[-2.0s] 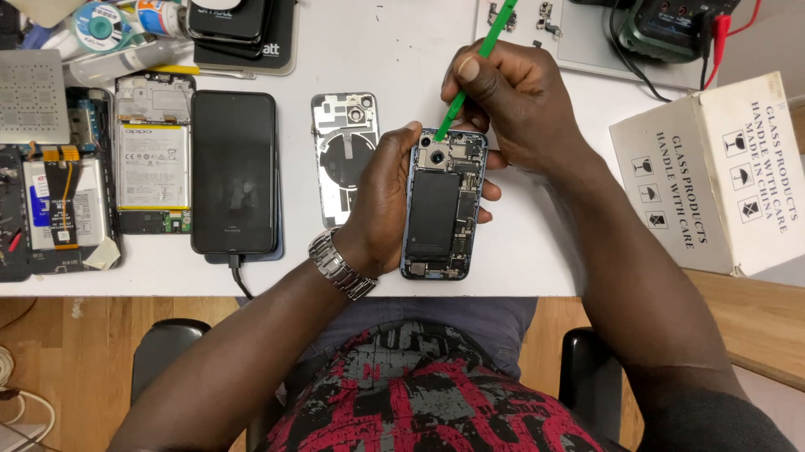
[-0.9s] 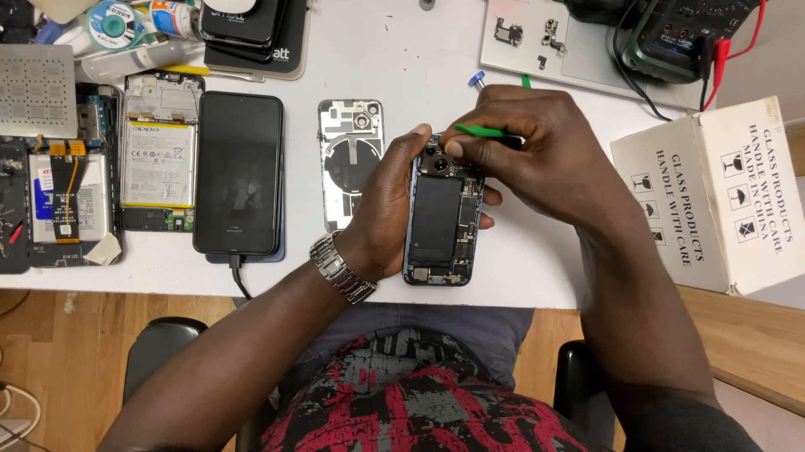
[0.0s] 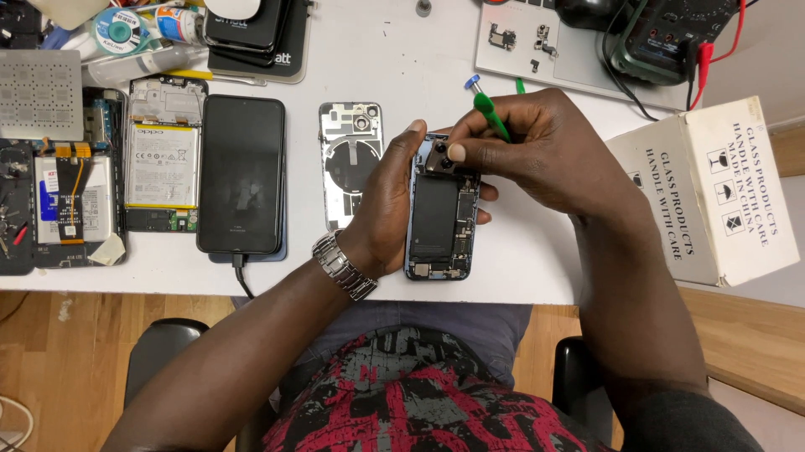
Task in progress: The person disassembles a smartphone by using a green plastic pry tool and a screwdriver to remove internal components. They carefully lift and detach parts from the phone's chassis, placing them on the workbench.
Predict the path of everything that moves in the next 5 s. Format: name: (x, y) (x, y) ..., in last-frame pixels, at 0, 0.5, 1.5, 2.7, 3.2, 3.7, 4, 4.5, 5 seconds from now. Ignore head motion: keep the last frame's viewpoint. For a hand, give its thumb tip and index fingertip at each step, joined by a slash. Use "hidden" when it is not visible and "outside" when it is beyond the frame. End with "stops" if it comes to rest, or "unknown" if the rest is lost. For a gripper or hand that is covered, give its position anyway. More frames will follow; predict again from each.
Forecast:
opened blue smartphone chassis: (443, 207) (440, 208) (437, 206) (435, 206) (392, 208) (414, 205) (411, 221) (401, 221) (400, 223)
green pointed plastic pry tool: (493, 119) hidden hidden (480, 91) (468, 106) (454, 175) (437, 187) stops
rear camera module: (441, 157) (576, 23) (563, 43) stops
phone back panel with charging coil: (352, 166) (352, 166) (352, 166) (352, 166) (321, 156) (328, 163) (328, 163) (314, 166) (312, 81)
left hand: (418, 122)/(481, 141) (413, 124)/(478, 130) (407, 123)/(477, 129) (399, 127)/(466, 131) (350, 134)/(389, 112) (373, 125)/(435, 128) (370, 135)/(439, 142) (365, 136)/(426, 148) (370, 137)/(427, 152)
right hand: (449, 152)/(445, 156) (596, 18)/(605, 22) outside/(553, 12) (485, 109)/(459, 99) (465, 132)/(453, 123) (459, 164)/(456, 160) (430, 120)/(431, 115) (370, 128)/(353, 130) (344, 107)/(326, 73)

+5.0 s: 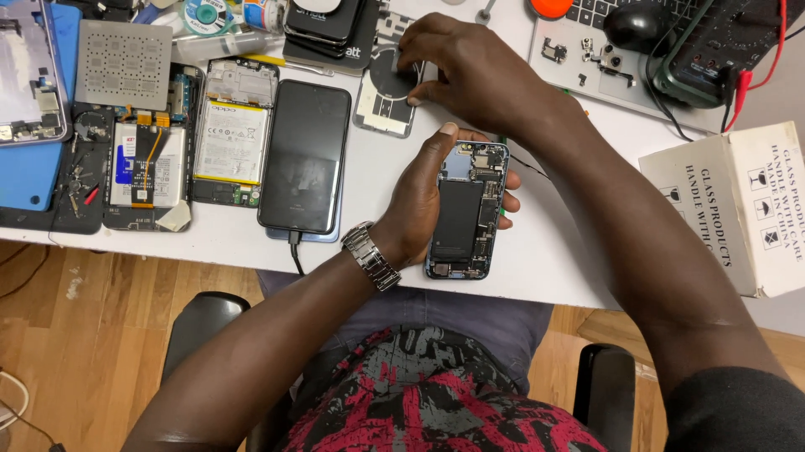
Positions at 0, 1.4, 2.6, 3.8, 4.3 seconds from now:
opened blue smartphone chassis: (467, 211) (458, 179) stops
phone back panel with charging coil: (392, 73) (413, 37) stops
blue-capped precision screwdriver: hidden hidden (547, 119) (533, 90) (533, 90)
left hand: (453, 126)/(496, 146) (427, 101)/(475, 121) (465, 145)/(478, 123) (453, 140)/(474, 130) (459, 143)/(474, 123)
right hand: (411, 102)/(400, 68) (521, 97)/(519, 94) (539, 108)/(556, 118) (508, 147)/(493, 146) (487, 136)/(482, 119)

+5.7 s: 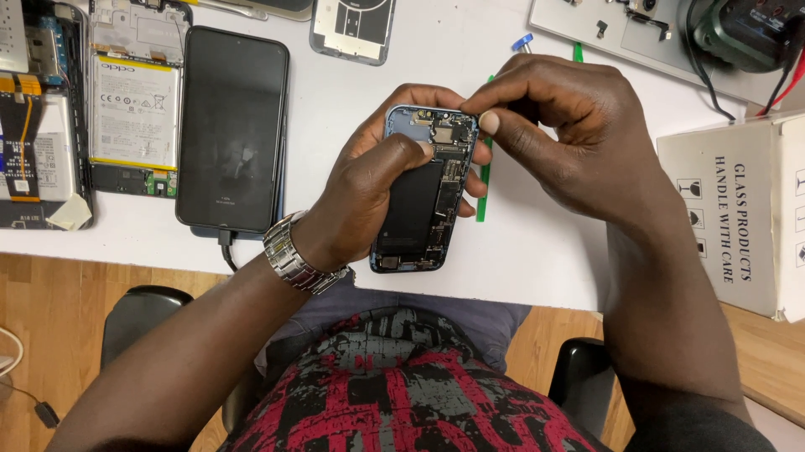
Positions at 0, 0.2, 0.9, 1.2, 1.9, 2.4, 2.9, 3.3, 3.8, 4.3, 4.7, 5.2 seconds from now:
blue-capped precision screwdriver: (525, 46) (525, 46) (525, 46) (525, 46) (525, 46) (525, 46) (525, 46) (525, 46) (542, 89) (543, 86) (540, 88) (533, 93)
left hand: (432, 146)/(464, 112) (435, 137)/(465, 115) (447, 146)/(466, 115) (448, 148)/(468, 117) (451, 141)/(470, 115) (450, 142)/(470, 114) (447, 141)/(470, 113) (449, 140)/(460, 111) (463, 157)/(455, 124) (456, 151)/(453, 113) stops
right hand: (483, 115)/(468, 109) (490, 120)/(471, 111) (492, 125)/(471, 115) (492, 128)/(472, 115) (490, 123)/(471, 116) (493, 120)/(471, 116) (493, 118)/(471, 115) outside (540, 100)/(546, 59) (538, 88)/outside (528, 94)/(599, 4) (485, 95)/(538, 70)

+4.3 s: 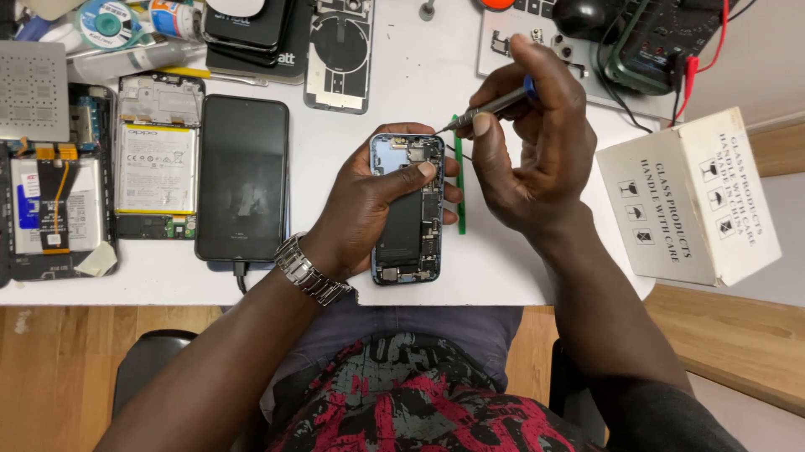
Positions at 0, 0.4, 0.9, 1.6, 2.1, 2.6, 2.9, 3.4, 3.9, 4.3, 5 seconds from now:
blue-capped precision screwdriver: (491, 107) (489, 109) (486, 116) (479, 128) (493, 109) (513, 97) (535, 79) (502, 103) (536, 67) (518, 72) (522, 73)
right hand: (490, 113)/(530, 43) (484, 118)/(520, 54) (453, 123)/(488, 101) (457, 131)/(482, 101) (451, 130)/(523, 33) (462, 128)/(493, 76) (478, 114)/(518, 56) (456, 130)/(482, 83) (494, 80)/(519, 57) (496, 88)/(500, 75) (474, 99)/(570, 11)

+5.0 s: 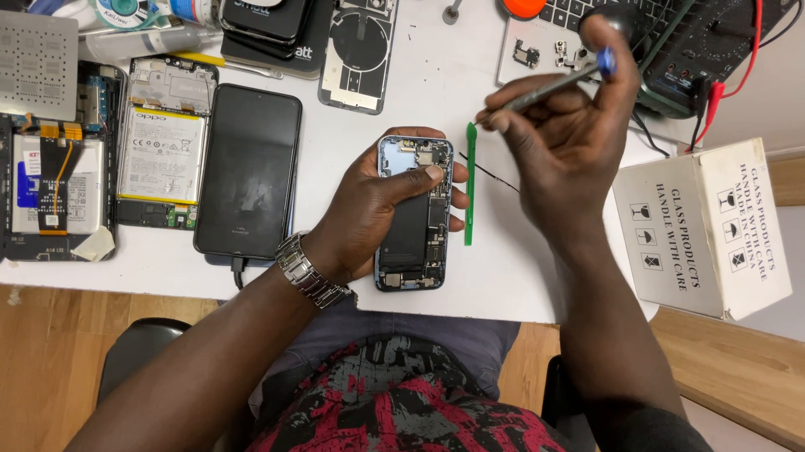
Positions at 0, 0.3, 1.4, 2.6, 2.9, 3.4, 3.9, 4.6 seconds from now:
blue-capped precision screwdriver: (546, 89) (517, 112) (505, 144) (517, 118) (571, 86) (550, 88) (552, 87) (522, 123)
right hand: (493, 111)/(600, 29) (472, 134)/(579, 55) (487, 145)/(519, 128) (471, 139)/(499, 93) (515, 109)/(560, 60) (521, 109)/(533, 88) (528, 109)/(537, 87) (470, 140)/(576, 65)

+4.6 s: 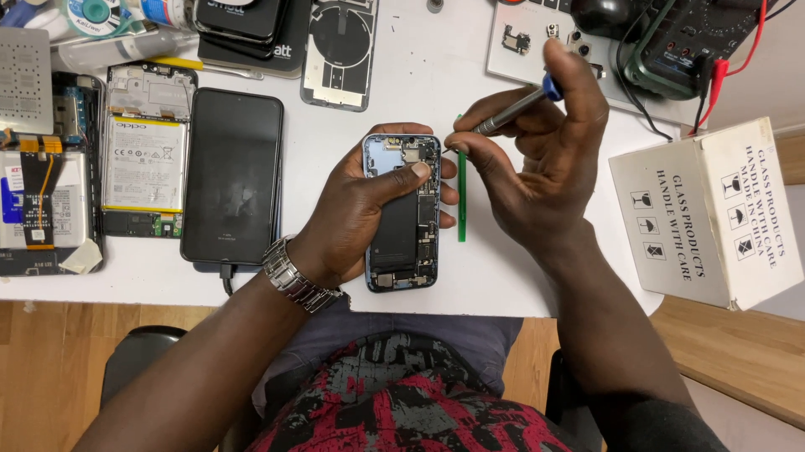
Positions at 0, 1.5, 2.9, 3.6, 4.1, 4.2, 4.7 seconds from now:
blue-capped precision screwdriver: (506, 116) (491, 139) (503, 119) (541, 92) (546, 80) (546, 79) (555, 74)
right hand: (455, 135)/(558, 52) (475, 144)/(502, 116) (452, 141)/(550, 32) (479, 117)/(527, 66) (515, 105)/(529, 84) (516, 105)/(531, 83) (518, 98)/(541, 74)

